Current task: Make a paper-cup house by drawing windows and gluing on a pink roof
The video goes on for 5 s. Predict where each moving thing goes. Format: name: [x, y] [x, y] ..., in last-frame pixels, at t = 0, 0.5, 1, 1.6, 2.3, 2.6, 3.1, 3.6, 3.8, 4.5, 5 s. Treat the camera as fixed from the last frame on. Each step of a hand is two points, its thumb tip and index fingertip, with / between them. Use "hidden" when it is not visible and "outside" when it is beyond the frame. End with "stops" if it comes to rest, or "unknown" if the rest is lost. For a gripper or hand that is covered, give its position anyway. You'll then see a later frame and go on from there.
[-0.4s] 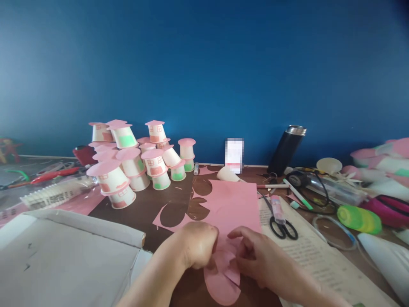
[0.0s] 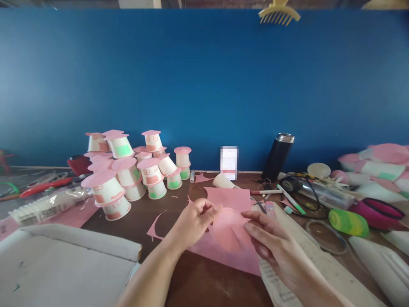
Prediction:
pink paper circle roof: [228, 229] [237, 211] [236, 213] [235, 213] [235, 214] [232, 214] [237, 218] [236, 217] [234, 215] [239, 213] [235, 216]
left hand: [222, 207]/[216, 215] [232, 217]/[227, 218] [232, 218]/[226, 220] [233, 217]/[229, 219] [239, 224]/[233, 221] [238, 224]/[233, 220] [238, 224]/[232, 224] [241, 220]/[237, 222] [241, 220]/[236, 223] [244, 222]/[239, 219] [238, 216]/[236, 222]
right hand: [246, 220]/[242, 215] [252, 215]/[250, 209] [245, 218]/[246, 216] [244, 218]/[244, 215] [243, 220]/[244, 216] [242, 221]/[242, 219] [236, 223]/[236, 223] [238, 223]/[237, 220] [237, 224]/[236, 222] [240, 222]/[239, 218] [237, 226]/[236, 226]

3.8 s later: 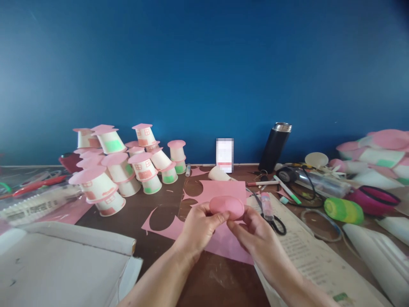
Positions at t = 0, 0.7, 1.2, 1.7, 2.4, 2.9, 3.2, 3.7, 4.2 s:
pink paper circle roof: [227, 207] [232, 205] [228, 208] [237, 221] [239, 221] [235, 212] [231, 204] [215, 195] [191, 192]
left hand: [233, 212]/[229, 214] [236, 214]/[232, 210] [231, 208]/[229, 214] [238, 219]/[233, 213] [225, 208]/[226, 219] [225, 206]/[215, 211] [222, 204]/[218, 206] [209, 195]/[206, 197] [182, 193]/[179, 188]
right hand: [228, 216]/[229, 214] [232, 214]/[232, 210] [229, 218]/[229, 218] [232, 218]/[233, 209] [242, 223]/[236, 212] [252, 201]/[246, 200] [247, 202]/[244, 201] [246, 205]/[244, 202] [241, 208]/[240, 206]

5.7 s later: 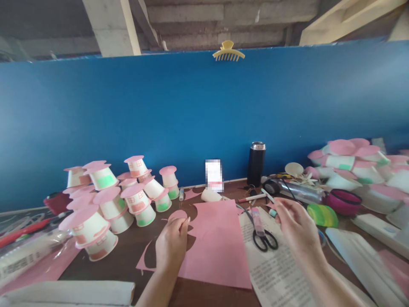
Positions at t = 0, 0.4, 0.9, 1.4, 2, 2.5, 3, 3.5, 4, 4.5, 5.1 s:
small teal and white glue stick tip: [273, 213] [273, 213] [273, 213] [273, 213] [272, 212] [269, 201] [238, 219] [242, 219] [235, 225] [231, 230] [229, 231]
pink glue stick tube: [258, 222] [255, 216] [236, 209] [216, 228] [219, 234] [215, 228] [208, 223] [218, 231] [220, 237] [219, 240] [217, 241]
left hand: [185, 220]/[189, 228] [189, 222]/[190, 232] [208, 227]/[206, 226] [216, 228]/[214, 232] [219, 231]/[216, 235] [212, 228]/[210, 231] [207, 224]/[202, 225] [224, 240]/[220, 224] [227, 247]/[224, 231] [229, 251]/[223, 235] [229, 249]/[223, 235]
right hand: [274, 202]/[274, 201] [255, 213]/[264, 211] [242, 221]/[242, 211] [281, 204]/[279, 199] [273, 213]/[269, 205] [267, 203]/[269, 194] [238, 222]/[236, 214] [243, 221]/[239, 215] [236, 228]/[234, 219] [232, 232]/[230, 223] [238, 226]/[232, 217]

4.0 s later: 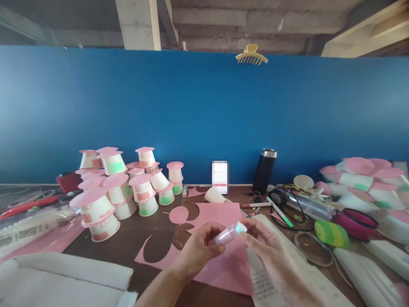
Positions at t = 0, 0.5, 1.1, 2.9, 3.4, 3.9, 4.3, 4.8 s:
small teal and white glue stick tip: [240, 228] [236, 232] [233, 232] [188, 209] [188, 214] [190, 210] [205, 213] [208, 214]
pink glue stick tube: [225, 236] [225, 240] [224, 240] [187, 220] [187, 224] [193, 222] [215, 230] [217, 231]
left hand: [228, 248]/[226, 233] [230, 253]/[225, 236] [231, 251]/[225, 236] [190, 221]/[187, 219] [187, 226]/[187, 220] [195, 222]/[193, 219] [220, 230]/[220, 226] [222, 233]/[219, 229]
right hand: [241, 231]/[239, 222] [236, 234]/[233, 225] [243, 230]/[236, 220] [240, 233]/[236, 222] [235, 236]/[232, 226] [230, 239]/[226, 231] [230, 234]/[216, 248] [222, 241]/[220, 257]

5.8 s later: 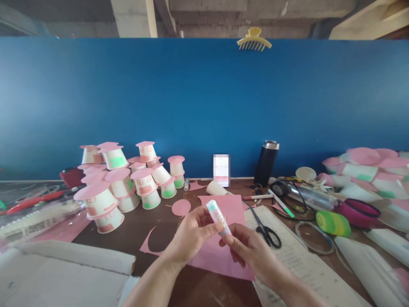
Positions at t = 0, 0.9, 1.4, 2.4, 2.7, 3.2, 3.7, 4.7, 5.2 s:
small teal and white glue stick tip: [212, 206] [212, 207] [213, 207] [225, 215] [230, 222] [224, 216] [228, 221] [223, 206] [221, 208]
pink glue stick tube: [220, 223] [221, 223] [221, 223] [223, 230] [226, 234] [225, 228] [230, 232] [224, 222] [224, 224]
left hand: [226, 223]/[223, 220] [225, 221]/[227, 221] [226, 223]/[225, 221] [228, 233]/[224, 225] [230, 236]/[227, 230] [226, 230]/[226, 226] [230, 234]/[233, 228] [216, 221]/[220, 203] [215, 221]/[223, 205]
right hand: [224, 232]/[223, 244] [219, 237]/[229, 242] [223, 231]/[220, 246] [216, 240]/[215, 233] [220, 240]/[221, 237] [219, 241]/[217, 225] [222, 239]/[229, 238] [223, 233]/[221, 234] [224, 234]/[223, 234]

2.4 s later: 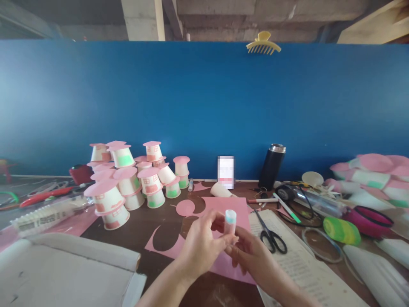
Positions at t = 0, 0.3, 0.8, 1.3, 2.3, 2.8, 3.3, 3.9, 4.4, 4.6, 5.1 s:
small teal and white glue stick tip: [230, 217] [236, 225] [230, 218] [234, 223] [228, 208] [227, 210] [226, 211] [229, 209] [228, 223] [233, 234] [207, 210]
pink glue stick tube: [229, 232] [231, 236] [230, 230] [235, 235] [230, 224] [229, 226] [230, 226] [230, 224] [223, 228] [229, 232] [204, 216]
left hand: [234, 235]/[229, 227] [236, 238]/[233, 232] [232, 232]/[232, 228] [236, 236]/[239, 230] [222, 222]/[226, 205] [221, 222]/[229, 206] [217, 219]/[228, 208] [214, 216]/[217, 199] [234, 232]/[237, 226] [236, 237]/[242, 227] [207, 217]/[208, 214]
right hand: [222, 242]/[220, 235] [225, 242]/[225, 239] [224, 242]/[222, 227] [227, 241]/[234, 241] [228, 234]/[226, 236] [229, 237]/[227, 236] [230, 238]/[229, 237] [231, 232]/[228, 232] [233, 237]/[227, 225] [232, 240]/[227, 226] [240, 239]/[235, 220]

